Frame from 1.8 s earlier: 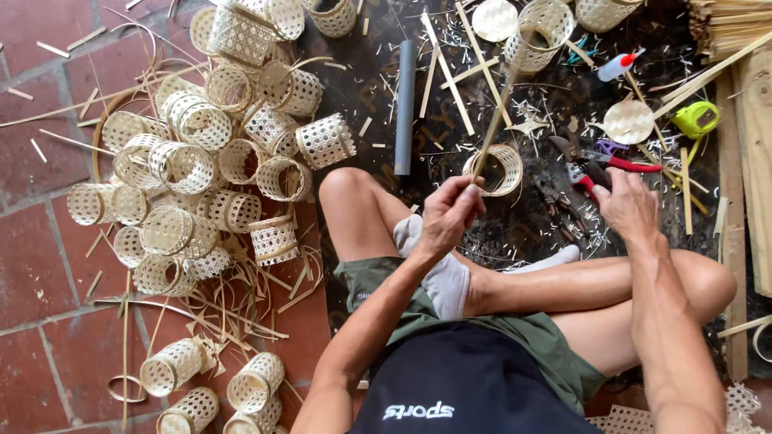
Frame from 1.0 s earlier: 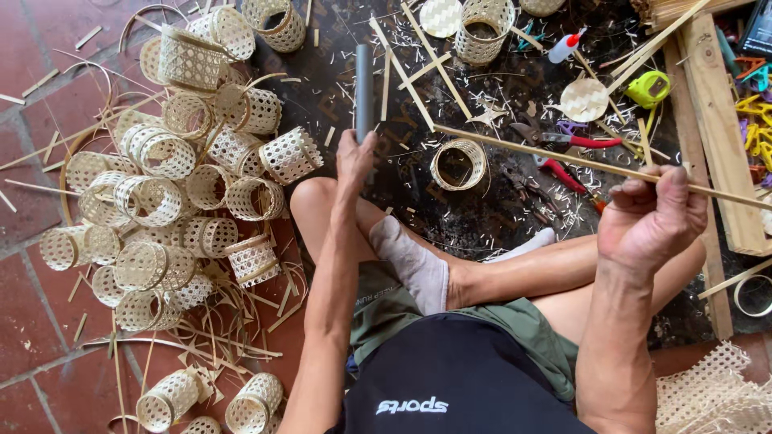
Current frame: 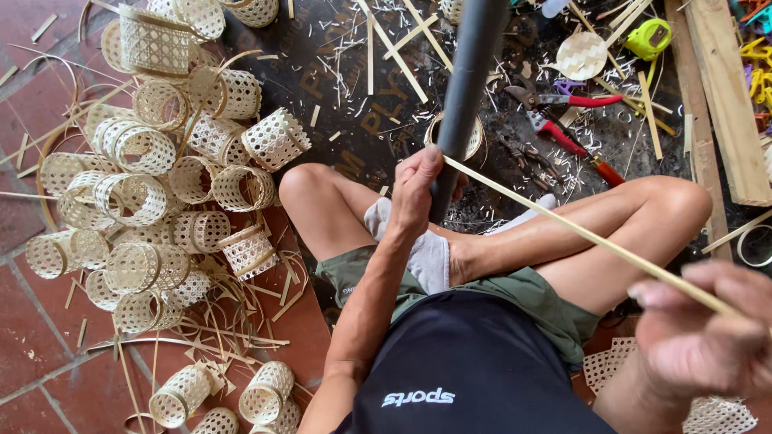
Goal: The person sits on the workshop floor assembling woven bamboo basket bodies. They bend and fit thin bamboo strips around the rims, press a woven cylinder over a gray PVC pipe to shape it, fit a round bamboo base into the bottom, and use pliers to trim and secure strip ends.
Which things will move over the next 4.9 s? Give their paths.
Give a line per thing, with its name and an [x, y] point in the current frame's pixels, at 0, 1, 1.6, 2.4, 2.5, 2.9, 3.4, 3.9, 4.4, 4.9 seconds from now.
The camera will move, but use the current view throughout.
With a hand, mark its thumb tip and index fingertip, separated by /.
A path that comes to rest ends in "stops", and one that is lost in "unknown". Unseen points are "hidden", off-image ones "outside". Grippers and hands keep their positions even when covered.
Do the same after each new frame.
gray PVC pipe: [464, 96] [493, 153] [438, 119] [476, 63] [507, 81] [507, 156] [537, 136] [496, 112] [572, 247] [522, 138]
long thin bamboo strip: [591, 235] [424, 115] [497, 133] [518, 80] [500, 109] [488, 155] [499, 168] [483, 132] [523, 236] [496, 160]
left hand: [431, 150]/[454, 168] [456, 168]/[469, 187] [422, 136]/[482, 167] [444, 76]/[471, 105] [458, 102]/[489, 140] [479, 160]/[478, 151] [470, 155]/[504, 175] [466, 147]/[466, 131] [503, 222]/[527, 215] [477, 170]/[476, 138]
right hand: [745, 308]/[722, 303] [369, 76]/[392, 90] [602, 38]/[584, 45] [663, 84]/[638, 86] [621, 58]/[602, 69] [512, 82]/[510, 94] [561, 90]/[548, 87] [557, 142]/[540, 143] [542, 137]/[526, 143] [552, 190]/[538, 183]

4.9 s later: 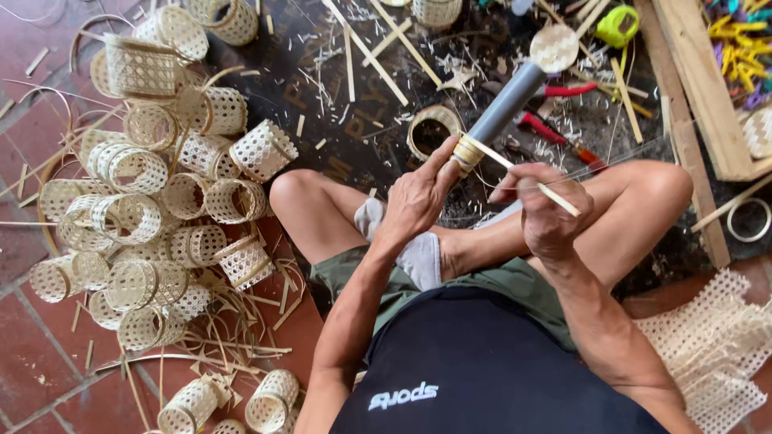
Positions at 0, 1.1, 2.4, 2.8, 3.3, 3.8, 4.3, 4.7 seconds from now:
gray PVC pipe: [489, 127] [414, 212] [377, 171] [280, 107] [297, 107] [252, 107] [303, 79] [315, 91]
long thin bamboo strip: [470, 152] [393, 223] [362, 195] [278, 137] [300, 133] outside [439, 107] [504, 60]
left hand: [454, 163]/[451, 132] [390, 240]/[378, 210] [352, 204]/[347, 211] [267, 155]/[286, 166] [280, 145]/[309, 166] [259, 122]/[286, 132] [318, 84]/[287, 76] [349, 155]/[381, 145]
right hand: [525, 176]/[512, 170] [418, 231]/[420, 221] [373, 177]/[373, 171] [342, 141]/[344, 114] [338, 141]/[334, 117] [438, 10]/[422, 16] [504, 41]/[486, 46] [534, 110]/[525, 121]

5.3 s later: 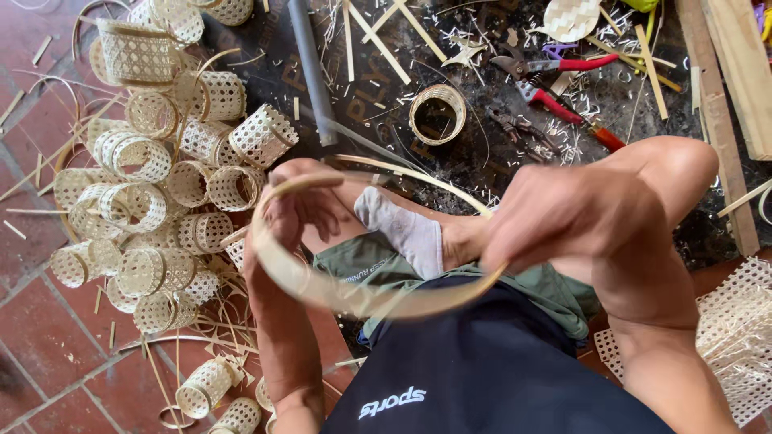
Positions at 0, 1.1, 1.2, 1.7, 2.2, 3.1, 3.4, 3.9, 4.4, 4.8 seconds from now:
long thin bamboo strip: [386, 307] [662, 171] [648, 166] [659, 209] [631, 239] [433, 265] [435, 274] [430, 276] [442, 274] [471, 256]
short flat bamboo strip: [744, 199] [744, 199] [744, 199] [744, 199] [744, 199] [744, 199] [744, 199] [744, 199] [769, 187] outside
narrow bamboo stick: hidden [681, 247] [681, 247] [681, 247] [681, 247] [681, 247] [681, 234] [764, 254] [741, 182] [741, 182]
left hand: [259, 170]/[319, 175] [460, 161]/[474, 159] [410, 146]/[412, 142] [451, 188]/[464, 170] [440, 213]/[454, 201] [303, 97]/[313, 98] [307, 124]/[317, 123] [312, 133]/[323, 131] [323, 145]/[334, 141] [334, 157]/[339, 152]
right hand: [519, 262]/[504, 256] [511, 256]/[524, 252] [505, 252]/[515, 251] [540, 265]/[556, 257] [505, 262]/[534, 268] [609, 281]/[609, 283] [608, 272]/[616, 269] [676, 259]/[673, 254] [719, 211]/[708, 213] [705, 242]/[709, 233]

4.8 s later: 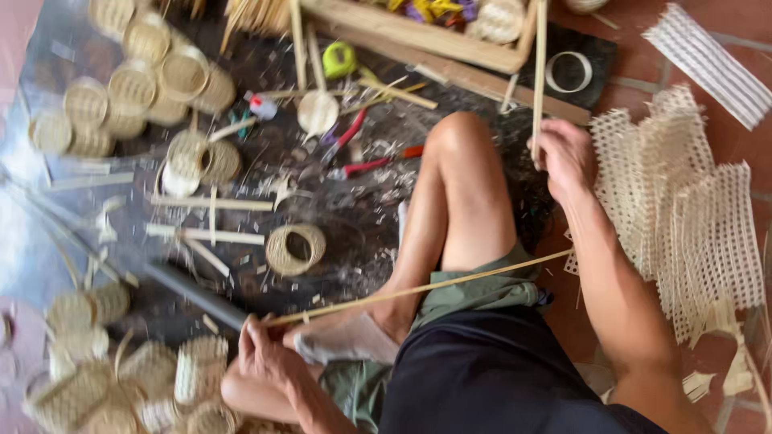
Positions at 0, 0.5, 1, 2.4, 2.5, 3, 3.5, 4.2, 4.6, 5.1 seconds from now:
long thin bamboo strip: [416, 289] [252, 360] [274, 369] [217, 267] [148, 269] [168, 321] [179, 304] [147, 264] [141, 357] [94, 320]
short flat bamboo strip: [539, 78] outside outside [206, 305] [200, 307] [164, 341] [174, 346] [100, 395] outside [107, 369]
left hand: [248, 325]/[252, 316] [265, 327]/[265, 310] [283, 338]/[276, 327] [311, 272]/[292, 266] [298, 273]/[282, 269] [261, 286]/[247, 277] [232, 264]/[215, 261] [208, 253]/[207, 250] [158, 262]/[187, 259] [140, 268]/[132, 257]
right hand: [532, 137]/[530, 128] [384, 278]/[372, 277] [403, 281]/[392, 282] [335, 266]/[335, 257] [336, 274]/[334, 266] [302, 299]/[304, 284] [282, 281]/[280, 270] [215, 291]/[220, 283] [214, 315]/[216, 312] [242, 288]/[246, 284]

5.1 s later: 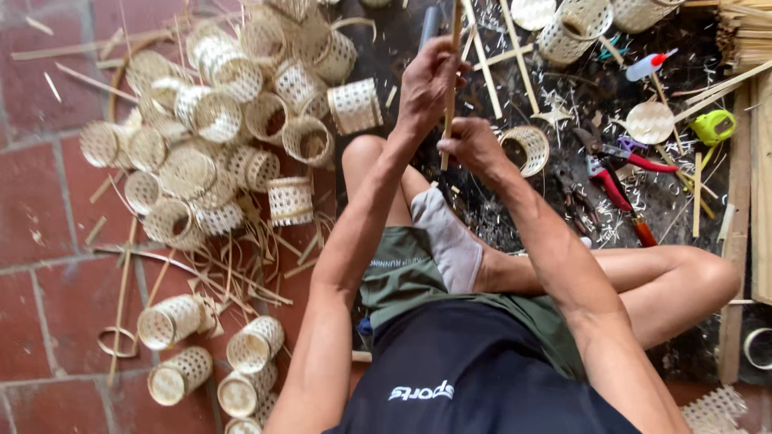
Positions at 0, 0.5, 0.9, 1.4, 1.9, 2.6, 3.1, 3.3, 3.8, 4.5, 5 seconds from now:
long thin bamboo strip: [455, 48] [492, 91] [521, 121] [594, 120] [612, 110] [651, 162] [728, 194] [728, 194] [700, 211] [651, 186] [597, 191]
short flat bamboo strip: [450, 96] [457, 145] [452, 167] [479, 164] [484, 161] [469, 180] [522, 204] [512, 199] [475, 123] [547, 124] [541, 224]
red-handled pruning shears: [600, 157] [600, 157] [600, 157] [600, 157] [668, 165] [584, 216] [603, 280] [599, 315] [594, 306] stops
cut bamboo strip piece: hidden hidden hidden hidden hidden hidden hidden hidden hidden [500, 185] [479, 128]
left hand: [457, 48]/[461, 34] [463, 48]/[480, 46] [478, 88]/[488, 89] [510, 131]/[512, 139] [517, 135]/[518, 143] [544, 173]/[551, 169] [562, 209]/[565, 213] [566, 188]/[566, 190] [543, 57]/[534, 80] [553, 112]/[568, 110] [539, 165]/[568, 171]
right hand: [436, 144]/[438, 146] [444, 189]/[444, 192] [437, 216]/[442, 213] [579, 208]/[620, 162] [640, 168]/[666, 144] [550, 240]/[572, 203] [559, 301]/[586, 273] [553, 338]/[594, 309] [657, 199]/[648, 207] [649, 181]/[643, 172] [555, 195]/[555, 196]

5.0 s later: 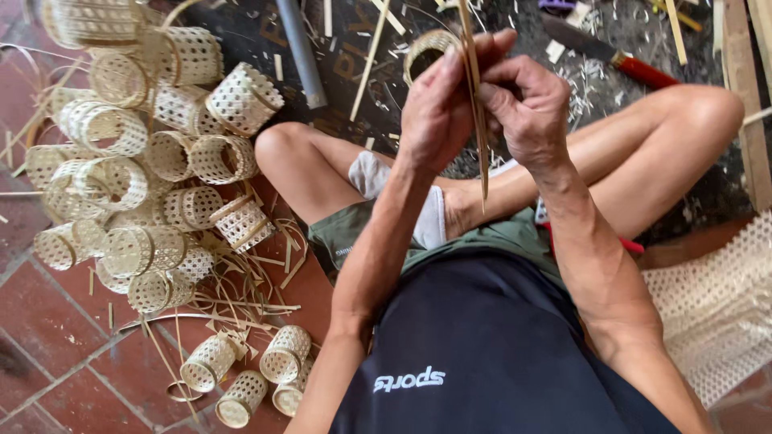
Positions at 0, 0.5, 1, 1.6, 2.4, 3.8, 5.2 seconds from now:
long thin bamboo strip: [473, 84] [413, 83] [322, 81] [234, 80] [257, 36] [565, 68] [552, 35]
short flat bamboo strip: [479, 127] [449, 137] [388, 121] [346, 111] [342, 116] [366, 103] [337, 75]
red-handled pruning shears: [549, 219] [549, 219] [549, 219] [549, 219] [549, 219] [552, 210] [569, 120]
left hand: [448, 58]/[484, 49] [416, 67]/[458, 61] [333, 72]/[366, 70] [288, 95]/[309, 86] [307, 80]/[326, 70] [461, 95]/[475, 67] [457, 56]/[459, 31]
right hand: [480, 86]/[482, 86] [442, 93]/[439, 97] [406, 134]/[405, 126] [385, 130]/[383, 112] [383, 170]/[388, 159] [524, 253]/[563, 210] [526, 149]/[531, 135]

